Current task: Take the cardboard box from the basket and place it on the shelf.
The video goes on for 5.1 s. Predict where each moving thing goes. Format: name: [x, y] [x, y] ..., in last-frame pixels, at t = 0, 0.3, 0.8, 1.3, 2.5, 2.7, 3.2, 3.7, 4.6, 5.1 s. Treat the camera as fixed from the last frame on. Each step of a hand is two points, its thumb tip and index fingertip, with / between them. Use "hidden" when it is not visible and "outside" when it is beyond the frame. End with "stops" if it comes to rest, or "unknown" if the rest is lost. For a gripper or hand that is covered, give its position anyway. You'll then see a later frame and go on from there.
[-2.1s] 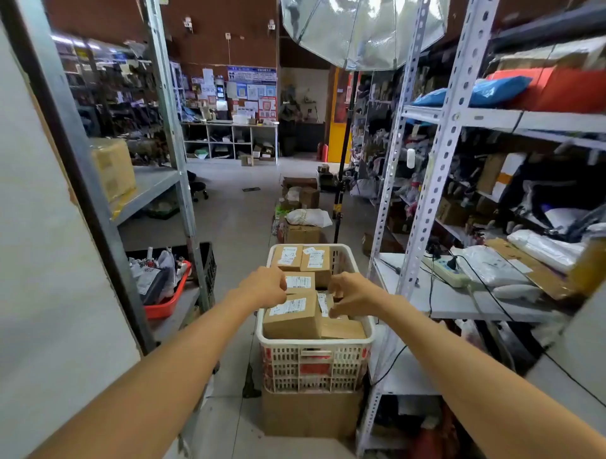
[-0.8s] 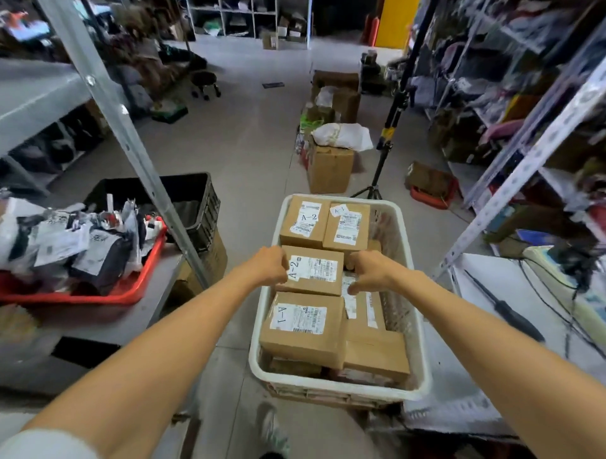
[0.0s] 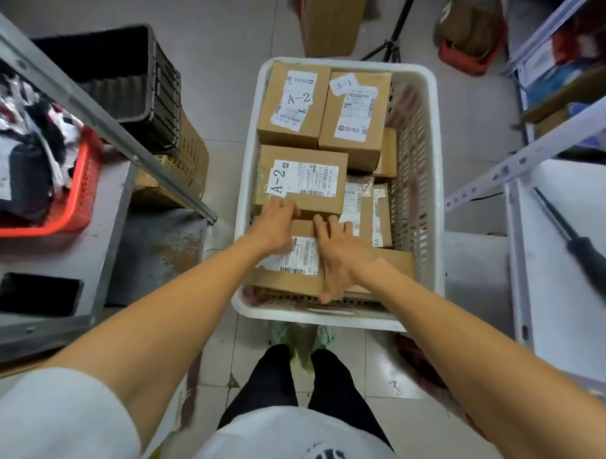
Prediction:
cardboard box with A-1 tag below its shipping label: [289, 257] [308, 241] [297, 189] [320, 148] outside outside hidden hidden hidden hidden
left hand: [290, 244]/[297, 213] [311, 246]/[324, 191] [291, 180]/[273, 162] [300, 178]/[265, 76] outside unknown
right hand: [321, 300]/[315, 214] [365, 268]/[307, 175] [309, 193]/[329, 163] [322, 189]/[379, 103] outside unknown

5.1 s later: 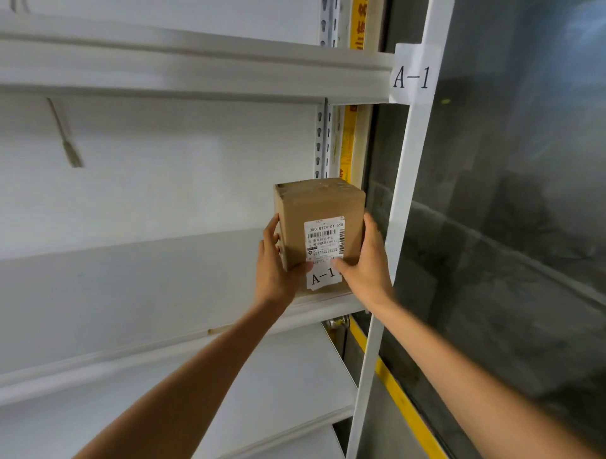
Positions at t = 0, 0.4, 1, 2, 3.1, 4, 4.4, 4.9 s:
left hand: [312, 264]/[277, 216] [301, 270]/[280, 219] outside unknown
right hand: [330, 258]/[363, 210] [288, 245]/[296, 201] outside unknown

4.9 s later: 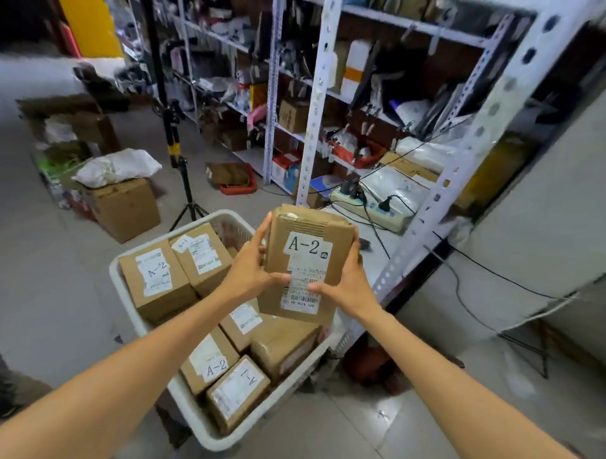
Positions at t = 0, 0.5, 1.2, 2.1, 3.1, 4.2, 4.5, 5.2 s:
cardboard box with A-2 tag: [305, 266] [435, 387] outside hidden hidden hidden hidden hidden
left hand: [294, 277]/[272, 212] [410, 378]/[393, 301] outside unknown
right hand: [303, 285]/[357, 226] [419, 401]/[496, 339] unknown

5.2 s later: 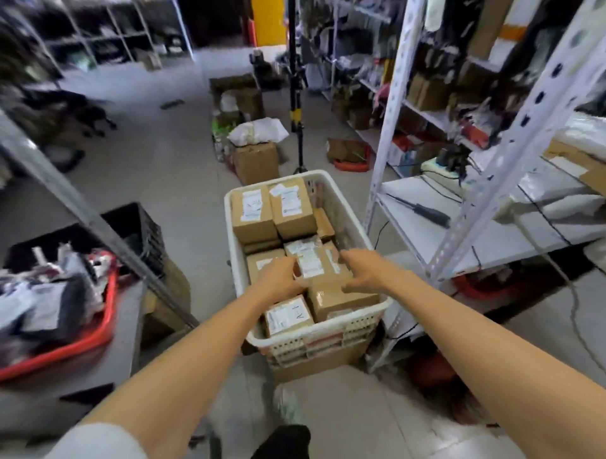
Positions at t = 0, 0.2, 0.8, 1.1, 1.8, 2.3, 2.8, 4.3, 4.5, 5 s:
torn cardboard box with A-1 tag at the top: [341, 296] [341, 296] [341, 296] [341, 293] [332, 258] [292, 177] [274, 179] [559, 418] outside hidden
left hand: [303, 287]/[299, 276] [274, 282]/[272, 271] [284, 281]/[285, 276] [291, 305]/[291, 298] [280, 237]/[278, 232] [281, 172]/[261, 161] [264, 171]/[237, 156] [573, 454]/[549, 325] outside unknown
right hand: [339, 288]/[340, 261] [313, 277]/[310, 254] [328, 291]/[316, 263] [336, 310]/[318, 276] [315, 249]/[310, 225] [306, 149]/[309, 157] [282, 169]/[284, 147] outside outside unknown

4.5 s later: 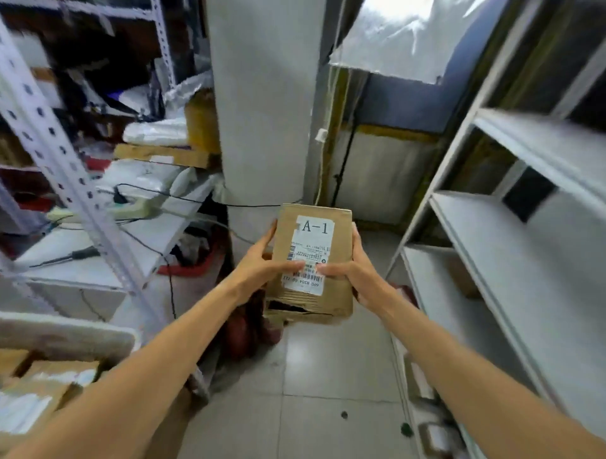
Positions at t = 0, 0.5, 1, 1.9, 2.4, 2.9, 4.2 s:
torn cardboard box with A-1 tag at the top: [310, 263] [486, 319] outside hidden hidden hidden hidden
left hand: [304, 268]/[277, 222] [471, 315]/[484, 252] outside unknown
right hand: [315, 275]/[343, 223] [484, 332]/[553, 304] outside unknown

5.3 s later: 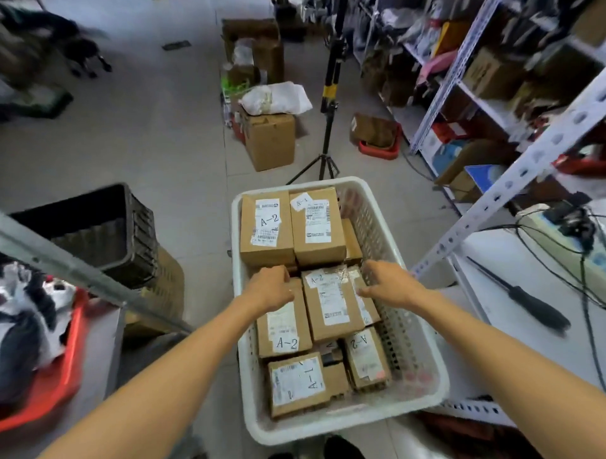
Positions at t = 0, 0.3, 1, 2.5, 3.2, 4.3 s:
cardboard box with tilted A-1 tag: [317, 225] [317, 225] [335, 218] outside hidden hidden
left hand: [291, 292]/[289, 279] [292, 272]/[291, 262] [302, 245]/[290, 236] outside unknown
right hand: [355, 288]/[362, 272] [333, 237]/[347, 229] [343, 235]/[348, 222] outside unknown

